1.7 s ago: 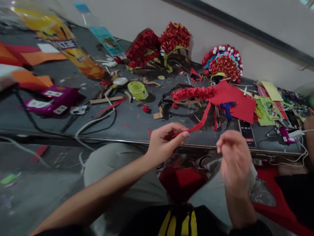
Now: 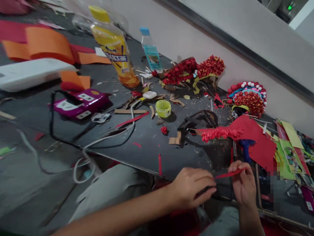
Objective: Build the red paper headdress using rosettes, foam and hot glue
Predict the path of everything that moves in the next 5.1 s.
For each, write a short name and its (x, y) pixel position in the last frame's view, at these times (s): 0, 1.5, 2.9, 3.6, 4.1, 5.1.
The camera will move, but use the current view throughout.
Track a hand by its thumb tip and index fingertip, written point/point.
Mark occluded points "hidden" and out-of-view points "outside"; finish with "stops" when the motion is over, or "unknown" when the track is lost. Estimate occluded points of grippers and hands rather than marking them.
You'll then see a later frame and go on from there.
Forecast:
red paper rosette headdress: (221, 135) (217, 122) (216, 121) (215, 120) stops
long red paper strip: (230, 174) (221, 142) (215, 133) stops
left hand: (214, 188)/(215, 186) (199, 126)/(198, 118) (198, 127)/(195, 123) (198, 124)/(193, 124) (199, 125)/(194, 126) (200, 126)/(196, 122)
right hand: (242, 170)/(239, 171) (223, 141)/(219, 135) (217, 138)/(211, 128) (216, 141)/(212, 131) (215, 140)/(211, 130) (215, 137)/(213, 130)

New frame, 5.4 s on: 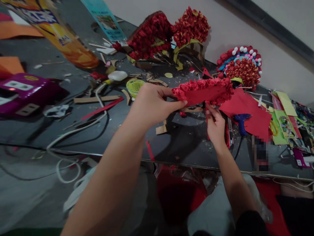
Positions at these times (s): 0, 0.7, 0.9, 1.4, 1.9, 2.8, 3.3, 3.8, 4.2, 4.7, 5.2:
long red paper strip: (208, 114) (205, 111) (205, 112) (204, 113) (203, 119) (204, 112) (205, 112) (207, 113) (207, 112) (206, 111) (204, 111)
left hand: (185, 101)/(182, 100) (184, 101)/(182, 99) (184, 101)/(181, 99) (185, 102)/(180, 101) (184, 102)/(180, 100) (186, 105)/(183, 101) (187, 105)/(186, 104) (187, 104)/(187, 104) (187, 104)/(186, 102) (185, 102)/(180, 103) (185, 102)/(179, 102)
right hand: (207, 111)/(204, 104) (207, 111)/(203, 103) (205, 113)/(202, 103) (203, 114)/(200, 103) (205, 114)/(202, 102) (204, 112)/(204, 103) (205, 112)/(204, 107) (207, 111)/(208, 116) (208, 112)/(206, 111) (207, 113)/(204, 108) (205, 113)/(202, 108)

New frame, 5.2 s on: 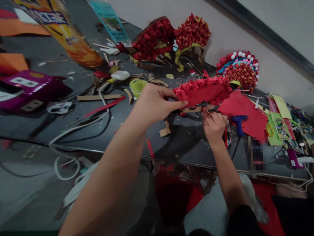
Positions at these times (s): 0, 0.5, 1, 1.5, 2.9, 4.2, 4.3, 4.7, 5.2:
long red paper strip: (204, 111) (204, 110) (208, 107) (208, 108) (208, 108) (196, 121) (196, 121) (195, 120) (191, 118)
right hand: (205, 114)/(201, 109) (204, 114)/(202, 108) (208, 113)/(205, 108) (208, 114)/(205, 108) (208, 113)/(204, 108) (206, 111)/(202, 106) (205, 111)/(202, 106) (205, 113)/(200, 108) (200, 117)/(196, 112)

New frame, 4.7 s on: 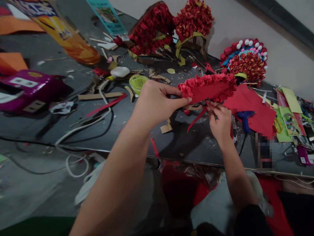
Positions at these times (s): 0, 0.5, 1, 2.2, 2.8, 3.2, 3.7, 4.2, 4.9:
long red paper strip: (199, 117) (195, 115) (194, 114) (203, 110) (202, 111) (195, 113) (188, 114) (201, 110) (202, 113)
right hand: (209, 109)/(205, 104) (204, 113)/(200, 108) (205, 113)/(200, 109) (218, 107)/(210, 106) (208, 111)/(204, 104) (207, 111)/(201, 106) (199, 114)/(193, 109) (213, 110)/(209, 104) (215, 105)/(211, 100)

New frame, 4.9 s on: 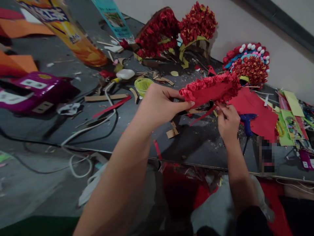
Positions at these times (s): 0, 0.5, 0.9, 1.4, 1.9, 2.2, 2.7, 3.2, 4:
long red paper strip: (205, 115) (204, 120) (202, 118) (202, 114) (208, 112) (211, 113) (213, 119) (221, 134) (233, 113)
left hand: (192, 104)/(189, 100) (192, 105)/(191, 106) (191, 103)/(189, 105) (189, 101)/(185, 103) (187, 100)/(184, 101) stops
right hand: (218, 108)/(214, 103) (215, 109)/(211, 103) (215, 113)/(209, 107) (215, 115)/(211, 109) (223, 112)/(219, 108) (230, 112)/(225, 110) (231, 120)/(226, 116) (250, 121)/(238, 126) (238, 113)/(233, 114)

